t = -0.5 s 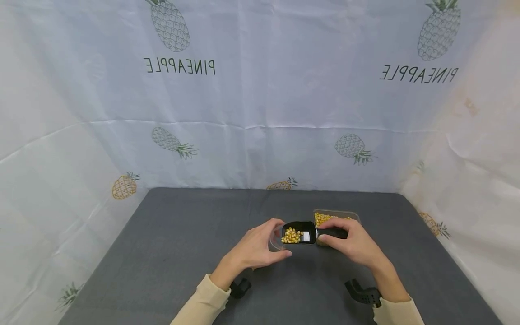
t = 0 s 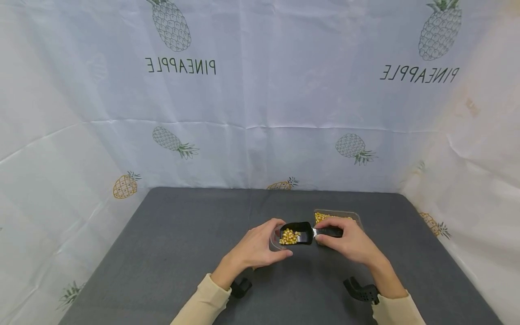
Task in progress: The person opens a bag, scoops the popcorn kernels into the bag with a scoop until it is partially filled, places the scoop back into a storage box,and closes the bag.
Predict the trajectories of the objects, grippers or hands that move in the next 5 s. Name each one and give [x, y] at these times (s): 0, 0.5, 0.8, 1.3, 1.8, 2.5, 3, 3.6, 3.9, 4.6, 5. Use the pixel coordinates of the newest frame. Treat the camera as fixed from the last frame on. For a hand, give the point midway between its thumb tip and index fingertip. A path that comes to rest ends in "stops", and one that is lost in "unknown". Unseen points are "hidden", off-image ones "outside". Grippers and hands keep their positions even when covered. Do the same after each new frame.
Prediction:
black plastic scoop: [306, 233] [305, 233] [304, 234] [302, 233] [302, 232] [300, 233] [302, 232] [309, 231] [314, 230] [327, 229] [334, 230]
right hand: [316, 236] [314, 237] [314, 236] [312, 235] [311, 236] [309, 237] [311, 235] [319, 233] [325, 232] [339, 232] [345, 231]

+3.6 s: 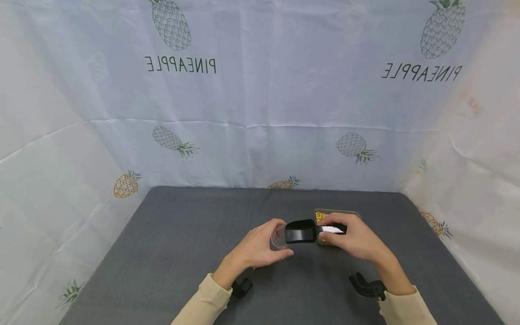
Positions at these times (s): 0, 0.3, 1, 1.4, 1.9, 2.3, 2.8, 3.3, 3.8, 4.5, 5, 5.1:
black plastic scoop: [310, 231] [314, 229] [328, 229] [335, 229] [346, 230] [354, 229] [364, 229] [365, 229] [360, 230] [356, 229] stops
right hand: [320, 233] [326, 232] [339, 231] [346, 231] [356, 232] [365, 233] [375, 233] [374, 232] [370, 233] [364, 234] stops

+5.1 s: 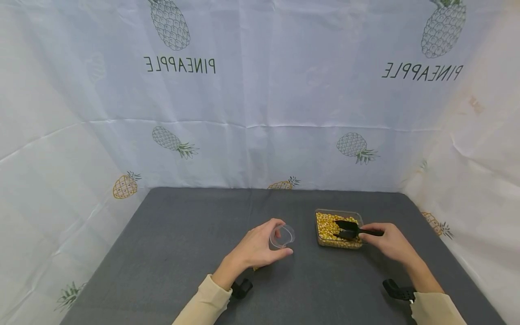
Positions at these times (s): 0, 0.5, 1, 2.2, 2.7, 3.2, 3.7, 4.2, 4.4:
black plastic scoop: [354, 230] [353, 230] [356, 231] [357, 226] [353, 222] [347, 220] [336, 220] [329, 221] [326, 222]
right hand: [362, 235] [362, 235] [366, 235] [369, 230] [365, 226] [359, 223] [349, 224] [342, 224] [339, 225]

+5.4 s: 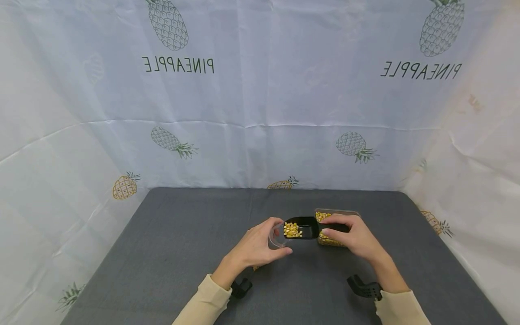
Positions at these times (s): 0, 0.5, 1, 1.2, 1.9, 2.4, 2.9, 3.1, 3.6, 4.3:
black plastic scoop: [311, 227] [307, 230] [304, 230] stops
right hand: [323, 229] [318, 231] [314, 233] stops

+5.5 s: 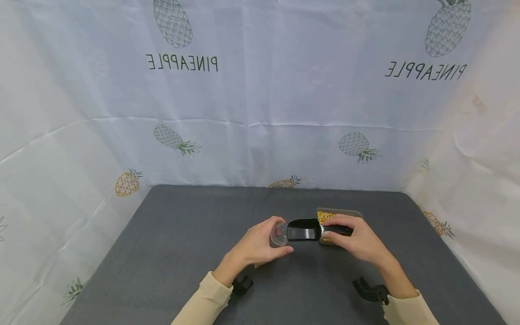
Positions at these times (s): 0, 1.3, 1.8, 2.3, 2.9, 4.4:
black plastic scoop: [313, 229] [340, 228] [351, 228] [360, 229] [366, 230] [358, 231]
right hand: [324, 233] [353, 230] [363, 231] [372, 232] [377, 232] [366, 236]

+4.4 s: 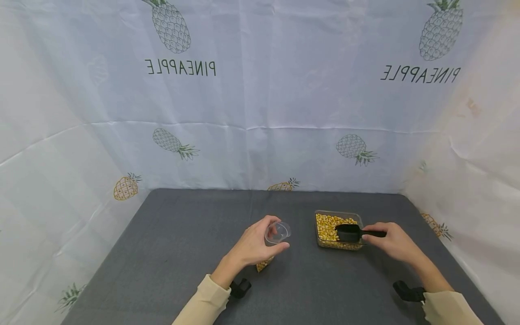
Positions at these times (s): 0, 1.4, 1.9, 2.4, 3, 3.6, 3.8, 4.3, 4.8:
black plastic scoop: [356, 233] [352, 233] [353, 232] [354, 229] [357, 226] [352, 222] [351, 221] [346, 220] [337, 220]
right hand: [364, 237] [361, 236] [363, 234] [366, 233] [368, 229] [364, 226] [363, 225] [358, 223] [350, 223]

